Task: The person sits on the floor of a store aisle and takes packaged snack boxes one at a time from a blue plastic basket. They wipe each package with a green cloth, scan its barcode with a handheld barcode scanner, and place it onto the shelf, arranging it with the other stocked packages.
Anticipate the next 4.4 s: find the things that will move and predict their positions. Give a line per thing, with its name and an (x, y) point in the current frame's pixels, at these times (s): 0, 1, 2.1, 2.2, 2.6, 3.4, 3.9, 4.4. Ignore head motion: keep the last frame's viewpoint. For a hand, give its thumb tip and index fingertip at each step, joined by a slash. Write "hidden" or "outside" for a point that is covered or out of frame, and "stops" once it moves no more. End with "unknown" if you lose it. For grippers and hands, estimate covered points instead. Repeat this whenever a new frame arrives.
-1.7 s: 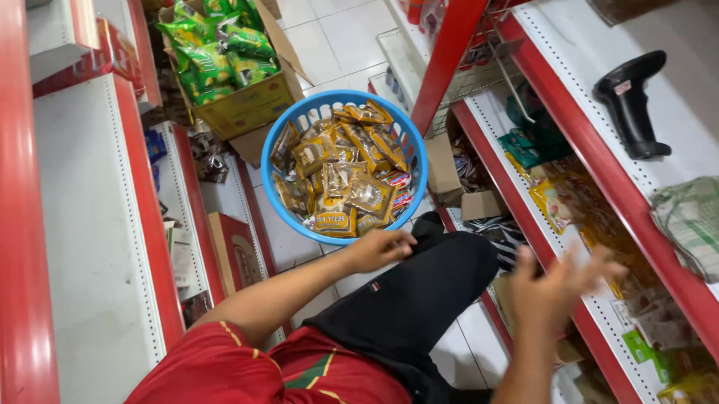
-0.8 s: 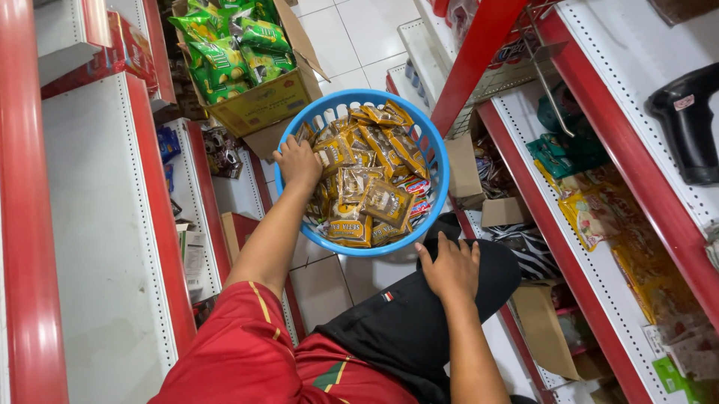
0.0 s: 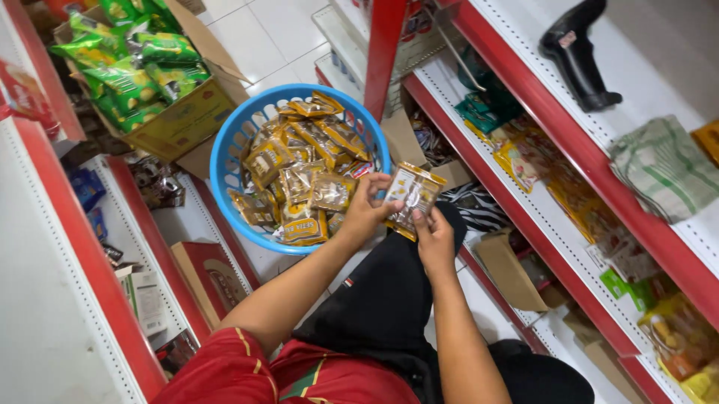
green checked cloth: (665, 168) (661, 187) (556, 304) (560, 300) (537, 239) (677, 158) (674, 144) (674, 150)
brown and yellow snack packet: (411, 200) (500, 214) (522, 240) (524, 241) (508, 248) (504, 208) (498, 201) (491, 202)
left hand: (399, 203)/(387, 179) (489, 228)/(500, 216) (509, 223)/(516, 229) (511, 225)/(514, 225) (508, 219)/(522, 239) (484, 201)/(498, 200) (475, 215)/(492, 196) (473, 212)/(489, 192)
right hand: (416, 210)/(412, 201) (617, 215)/(652, 189) (551, 310)/(559, 299) (554, 302)/(564, 295) (514, 247)/(531, 234) (647, 189)/(672, 149) (623, 178)/(655, 140) (583, 89)/(645, 56)

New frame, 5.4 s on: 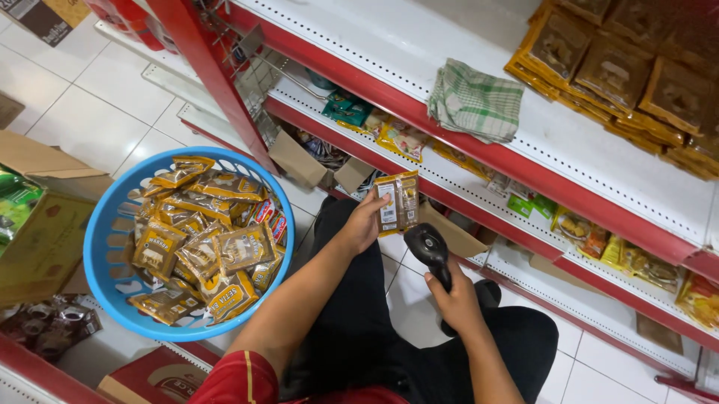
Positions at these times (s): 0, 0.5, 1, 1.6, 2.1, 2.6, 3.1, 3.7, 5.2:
black handheld barcode scanner: (433, 256) (425, 239) (379, 52) (392, 26) stops
brown and yellow snack packet: (398, 203) (406, 197) (391, 190) (379, 198) (451, 220) (468, 237) (447, 222) (511, 138) (587, 46)
left hand: (389, 194)/(396, 182) (400, 199)/(406, 182) (369, 178)/(396, 174) (368, 183)/(396, 177) (435, 232)/(436, 205) (443, 247)/(447, 235) (432, 240)/(436, 221) (481, 171)/(480, 145) (571, 61)/(557, 25)
right hand: (427, 277)/(436, 255) (417, 261)/(425, 240) (381, 89)/(401, 44) (364, 126)/(383, 87) (436, 236)/(446, 227) (492, 246)/(511, 236) (552, 182)/(607, 164) (546, 188)/(607, 171) (539, 192)/(605, 176)

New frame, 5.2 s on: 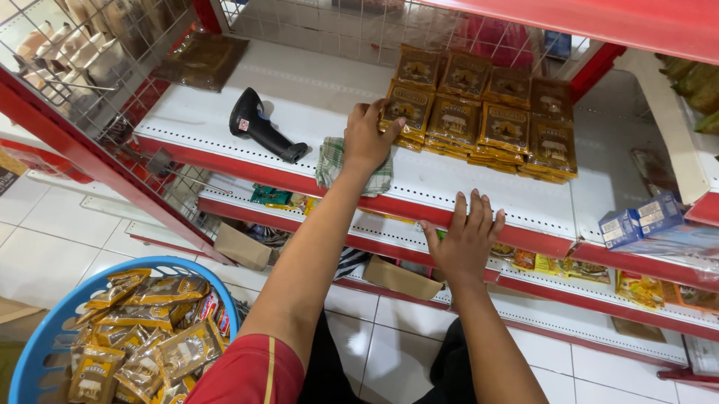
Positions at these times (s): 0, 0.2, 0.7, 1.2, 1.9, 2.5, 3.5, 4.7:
brown and yellow snack packet: (408, 109) (409, 108) (412, 107) (412, 106) (411, 107) (414, 110) (427, 101) (427, 101)
left hand: (403, 121)/(386, 100) (405, 119)/(385, 95) (418, 143)/(402, 98) (417, 142)/(400, 100) (409, 139)/(397, 98) (425, 144)/(402, 101) (435, 140)/(426, 114) outside

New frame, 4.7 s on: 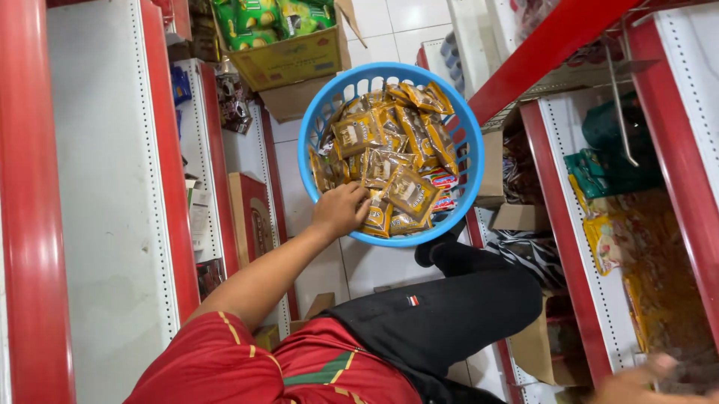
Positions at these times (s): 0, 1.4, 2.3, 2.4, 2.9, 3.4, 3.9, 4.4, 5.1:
brown and yellow snack packet: hidden (410, 198) (577, 371) (574, 344) (531, 365) (571, 402) outside outside (564, 261)
left hand: (368, 202)/(364, 197) (400, 183)/(411, 185) (577, 372)/(583, 360) (569, 335)/(573, 331) (547, 320)/(566, 343) (566, 398)/(590, 390) outside outside (573, 251)/(575, 237)

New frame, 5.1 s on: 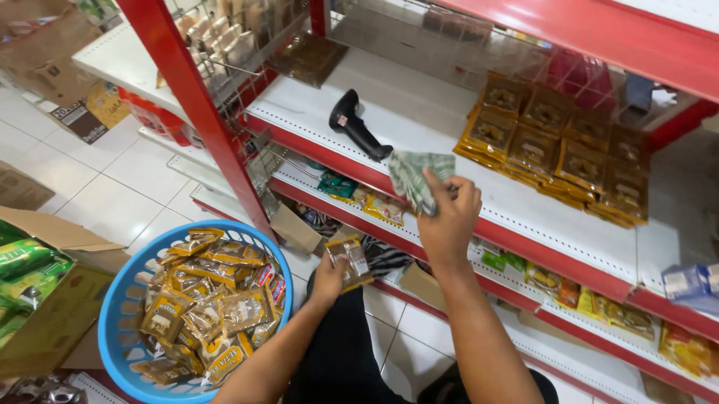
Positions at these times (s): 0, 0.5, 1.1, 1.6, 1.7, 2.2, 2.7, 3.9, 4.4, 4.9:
black handheld barcode scanner: (355, 128) (355, 128) (414, 276) (409, 302) (408, 301) (376, 175) (359, 129) (361, 146) stops
green checked cloth: (420, 177) (406, 126) stops
brown and yellow snack packet: (349, 263) (354, 263) (361, 264) (379, 265) (379, 267) (383, 271) (381, 279) (618, 336) (656, 297) (642, 279)
left hand: (344, 254)/(342, 244) (348, 259)/(347, 247) (354, 259)/(355, 253) (371, 265)/(372, 258) (371, 265)/(371, 259) (378, 268)/(376, 263) (377, 267)/(380, 264) (580, 348)/(592, 328) (566, 329)/(604, 277) (567, 331)/(609, 278)
right hand: (423, 206)/(424, 174) (364, 140)/(386, 136) (399, 292)/(401, 275) (407, 325)/(403, 317) (407, 323)/(402, 316) (371, 201)/(388, 170) (356, 153)/(369, 124) (620, 351)/(629, 330) (624, 307)/(652, 289) (614, 285)/(628, 268)

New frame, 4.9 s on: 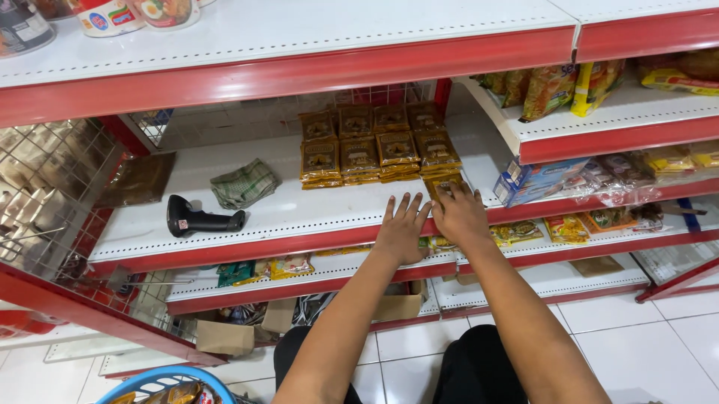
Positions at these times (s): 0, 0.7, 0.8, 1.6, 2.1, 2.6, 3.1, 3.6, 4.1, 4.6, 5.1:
brown and yellow snack packet: outside outside outside outside outside outside outside outside outside (279, 333) (275, 324)
left hand: (430, 253)/(428, 201) (430, 252)/(425, 200) (430, 253)/(425, 200) (429, 252)/(425, 199) (429, 252)/(423, 199) (385, 299)/(367, 257) outside/(316, 388) outside/(200, 402) outside (291, 337)/(281, 320) (288, 328)/(278, 313)
right hand: (436, 203)/(439, 186) (432, 204)/(441, 185) (432, 203)/(442, 184) (449, 201)/(453, 185) (461, 228)/(466, 207) (431, 316)/(451, 321) (389, 303)/(409, 297) (382, 308)/(394, 302) (308, 396)/(296, 374) (272, 231)/(269, 230) (248, 196)/(245, 183)

